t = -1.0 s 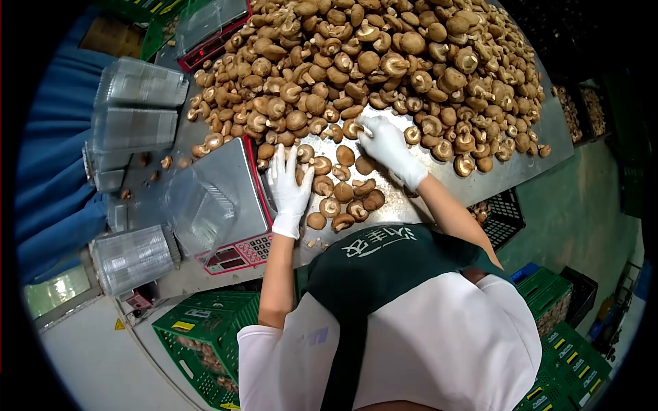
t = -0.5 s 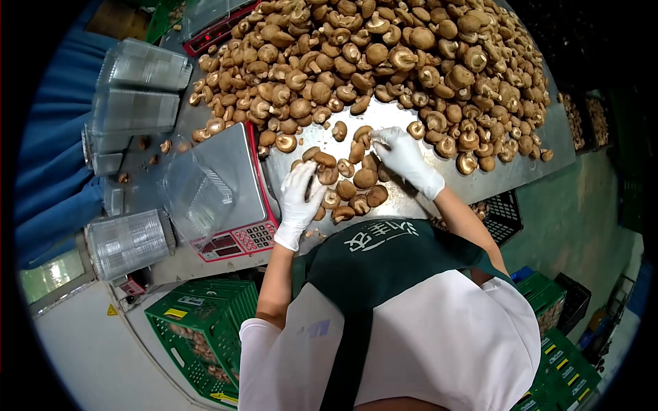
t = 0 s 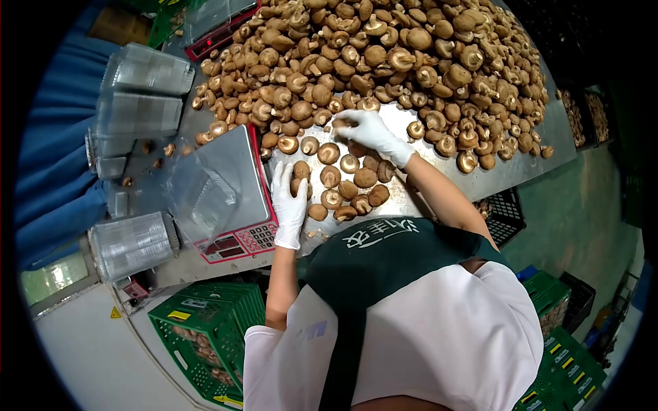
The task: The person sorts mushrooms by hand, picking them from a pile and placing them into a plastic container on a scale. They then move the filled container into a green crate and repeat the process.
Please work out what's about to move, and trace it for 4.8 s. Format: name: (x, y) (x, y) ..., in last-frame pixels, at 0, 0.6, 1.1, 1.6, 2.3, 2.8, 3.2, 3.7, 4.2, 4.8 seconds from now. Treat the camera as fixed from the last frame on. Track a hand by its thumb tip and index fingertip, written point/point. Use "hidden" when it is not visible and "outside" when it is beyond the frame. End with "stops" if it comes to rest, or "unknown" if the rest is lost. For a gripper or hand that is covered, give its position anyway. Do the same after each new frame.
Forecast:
brown mushroom with pale stem: (358, 147) (370, 152) hidden hidden hidden hidden hidden hidden hidden hidden
small brown mushroom: (341, 127) (357, 125) (357, 125) hidden hidden hidden hidden hidden hidden hidden
left hand: (307, 182)/(291, 164) (344, 165)/(330, 143) (347, 176)/(334, 143) (351, 174)/(335, 137) (340, 188)/(327, 157) (334, 187)/(315, 159) (335, 175)/(315, 144) (335, 186)/(314, 153) (335, 192)/(314, 165) (334, 176)/(320, 159)
right hand: (339, 131)/(336, 118) (373, 149)/(369, 138) (366, 141)/(364, 133) (345, 140)/(340, 126) (350, 146)/(344, 130) (337, 154)/(335, 128) (342, 137)/(343, 110) (353, 146)/(349, 133) (336, 165)/(335, 135) (343, 160)/(341, 134)

